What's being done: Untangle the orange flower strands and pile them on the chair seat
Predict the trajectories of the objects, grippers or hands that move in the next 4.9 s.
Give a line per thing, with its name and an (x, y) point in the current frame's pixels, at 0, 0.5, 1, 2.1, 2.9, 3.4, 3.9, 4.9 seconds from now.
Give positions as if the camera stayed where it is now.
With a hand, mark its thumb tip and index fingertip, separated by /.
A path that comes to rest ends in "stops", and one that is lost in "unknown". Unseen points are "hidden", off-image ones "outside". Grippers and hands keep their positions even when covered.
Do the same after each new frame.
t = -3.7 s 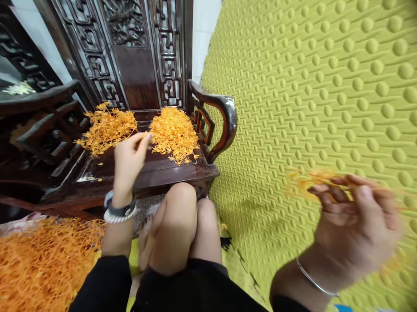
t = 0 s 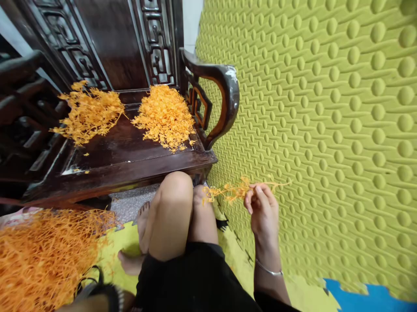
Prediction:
orange flower strand: (240, 189) (255, 214) (336, 214) (282, 198) (232, 185) (294, 251) (280, 205) (297, 238)
right hand: (257, 186)/(252, 189) (275, 198)/(266, 200) outside/(393, 217) (328, 232)/(297, 227) (257, 210)/(268, 210) (361, 295)/(320, 284) (253, 207)/(255, 215) (378, 275)/outside

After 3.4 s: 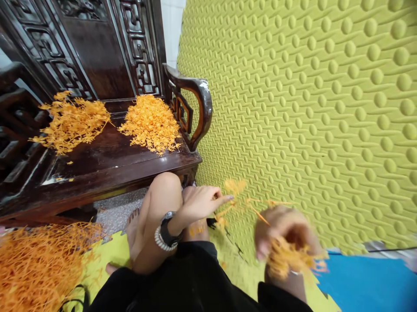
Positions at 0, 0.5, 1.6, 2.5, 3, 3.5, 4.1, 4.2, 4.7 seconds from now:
orange flower strand: (259, 217) (247, 183) (262, 208) (239, 185) (266, 206) (264, 187) (262, 168) (269, 172) (233, 190)
left hand: (230, 191)/(220, 199) (259, 204)/(248, 169) (260, 106)/(256, 126) (245, 144)/(214, 161) (237, 221)/(227, 232) (163, 132)/(160, 124) (240, 192)/(242, 170) (233, 181)/(239, 178) (225, 168)/(228, 144)
right hand: (295, 230)/(271, 229) (229, 189)/(231, 196) (308, 219)/(316, 250) (260, 194)/(274, 222) unknown

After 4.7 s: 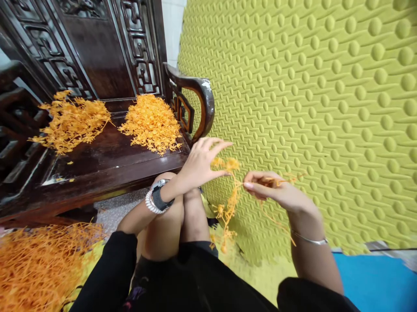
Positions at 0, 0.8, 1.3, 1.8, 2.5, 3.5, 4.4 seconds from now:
orange flower strand: (236, 191) (237, 171) (250, 173) (258, 200) (246, 189) (236, 217) (210, 182)
left hand: (228, 169)/(231, 144) (239, 170)/(251, 169) (253, 147)/(272, 177) (233, 108)/(222, 135) (184, 122)/(178, 118) (143, 80)/(154, 110) (200, 122)/(200, 149)
right hand: (244, 185)/(249, 191) (236, 182)/(254, 198) (239, 184)/(260, 203) (266, 219)/(281, 250) (242, 197)/(256, 215) (228, 224)/(245, 253) (209, 191)/(228, 207)

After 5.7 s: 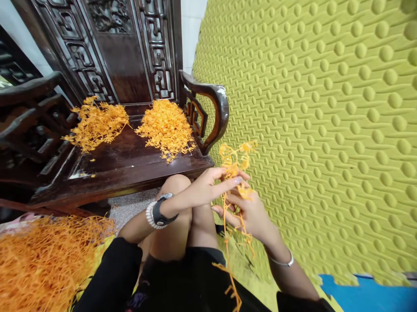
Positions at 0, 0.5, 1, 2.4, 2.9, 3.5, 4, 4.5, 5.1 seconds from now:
orange flower strand: (233, 186) (217, 185) (244, 217) (226, 191) (212, 188) (251, 181) (237, 181) (224, 193) (237, 188)
left hand: (241, 175)/(245, 177) (202, 142)/(208, 152) (149, 101)/(150, 124) (232, 174)/(234, 163) (202, 135)/(194, 157) (177, 114)/(172, 124) (210, 127)/(225, 124) (197, 121)/(190, 149) (217, 140)/(225, 165)
right hand: (214, 206)/(232, 213) (201, 223)/(225, 209) (242, 215)/(255, 244) (214, 210)/(219, 216) (216, 200)/(222, 209) (245, 190)/(251, 204) (236, 187)/(230, 195) (233, 202)/(230, 215) (241, 188)/(239, 202)

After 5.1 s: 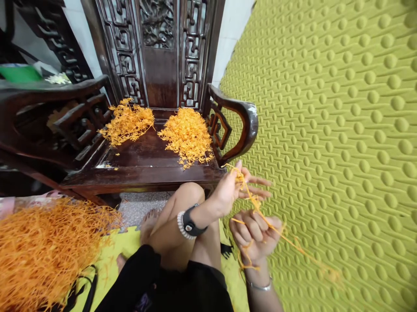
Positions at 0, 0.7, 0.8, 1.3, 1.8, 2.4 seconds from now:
orange flower strand: (259, 212) (272, 204) (273, 203) (213, 166) outside hidden
left hand: (244, 158)/(248, 185) (208, 108)/(210, 125) (210, 115)/(208, 123) (207, 179)/(211, 147) outside (124, 124)/(129, 118)

